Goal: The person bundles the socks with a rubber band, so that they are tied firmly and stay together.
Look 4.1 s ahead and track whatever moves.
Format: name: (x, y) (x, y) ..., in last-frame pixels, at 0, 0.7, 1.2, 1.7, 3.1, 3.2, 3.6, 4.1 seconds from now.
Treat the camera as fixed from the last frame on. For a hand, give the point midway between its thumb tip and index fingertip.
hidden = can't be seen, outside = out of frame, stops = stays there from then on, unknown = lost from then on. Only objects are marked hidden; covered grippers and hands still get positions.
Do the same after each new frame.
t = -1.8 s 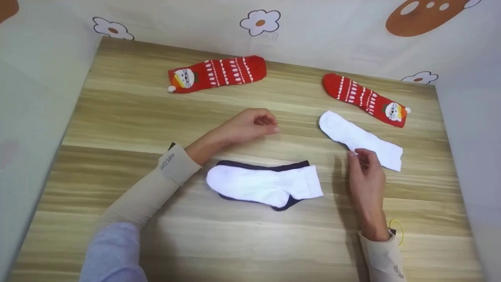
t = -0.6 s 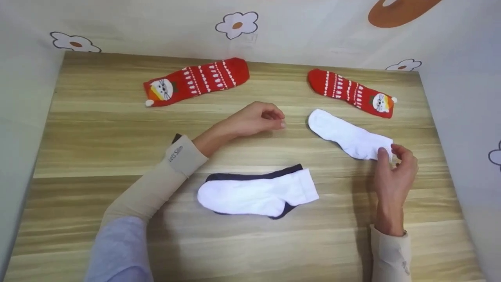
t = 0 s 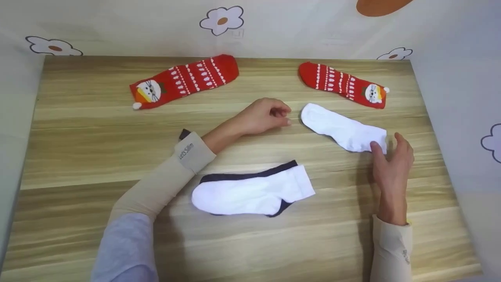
white sock: (344, 129) (345, 130) (342, 130) (338, 132) (329, 136) (329, 136) (322, 136) (309, 143)
left hand: (288, 120) (300, 120) (297, 118) (294, 118) (294, 110) (293, 111) (282, 115) (263, 126)
right hand: (384, 140) (378, 145) (377, 145) (373, 148) (373, 141) (372, 141) (366, 141) (355, 140)

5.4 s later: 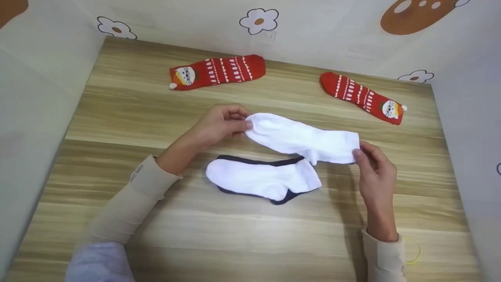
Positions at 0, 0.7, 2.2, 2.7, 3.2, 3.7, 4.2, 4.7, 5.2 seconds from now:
white sock: (303, 141) (295, 146) (264, 173) (263, 176) stops
left hand: (250, 124) (239, 132) (215, 161) (209, 166) (208, 173) (211, 175) (209, 176) (210, 166) (211, 128)
right hand: (354, 147) (346, 149) (313, 166) (311, 172) (308, 174) (308, 173) (308, 172) (312, 165) (313, 139)

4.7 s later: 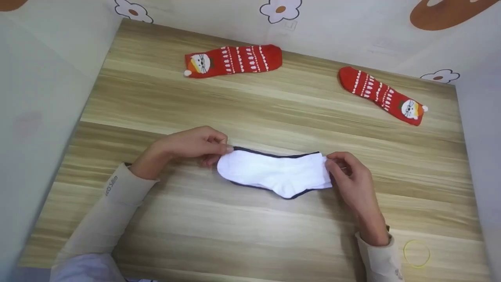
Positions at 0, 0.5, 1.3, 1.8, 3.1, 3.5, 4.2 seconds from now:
left hand: (222, 156) (224, 118) (216, 102) (209, 96) (191, 88) (188, 88) (193, 76)
right hand: (325, 162) (327, 135) (303, 114) (293, 105) (273, 84) (274, 73) (276, 64)

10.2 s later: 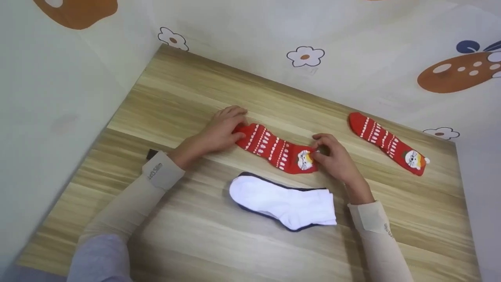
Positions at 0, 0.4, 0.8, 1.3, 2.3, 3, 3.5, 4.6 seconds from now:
red patterned cat sock: (276, 150) (280, 149) (288, 147) (297, 152) (294, 170) (287, 194) (282, 201) (281, 201)
left hand: (244, 133) (244, 130) (251, 127) (254, 131) (247, 151) (244, 174) (242, 184) (253, 154)
right hand: (309, 153) (318, 154) (331, 155) (346, 154) (345, 170) (338, 191) (329, 200) (343, 179)

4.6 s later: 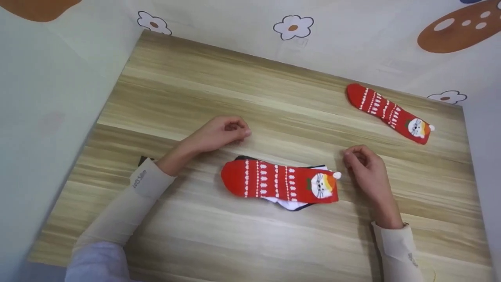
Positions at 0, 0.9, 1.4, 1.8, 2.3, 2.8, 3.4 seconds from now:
left hand: (247, 137) (294, 125) (307, 115) (317, 109) (328, 104) (338, 100) (347, 96)
right hand: (342, 154) (381, 142) (399, 143) (405, 140) (411, 139) (418, 137) (423, 135)

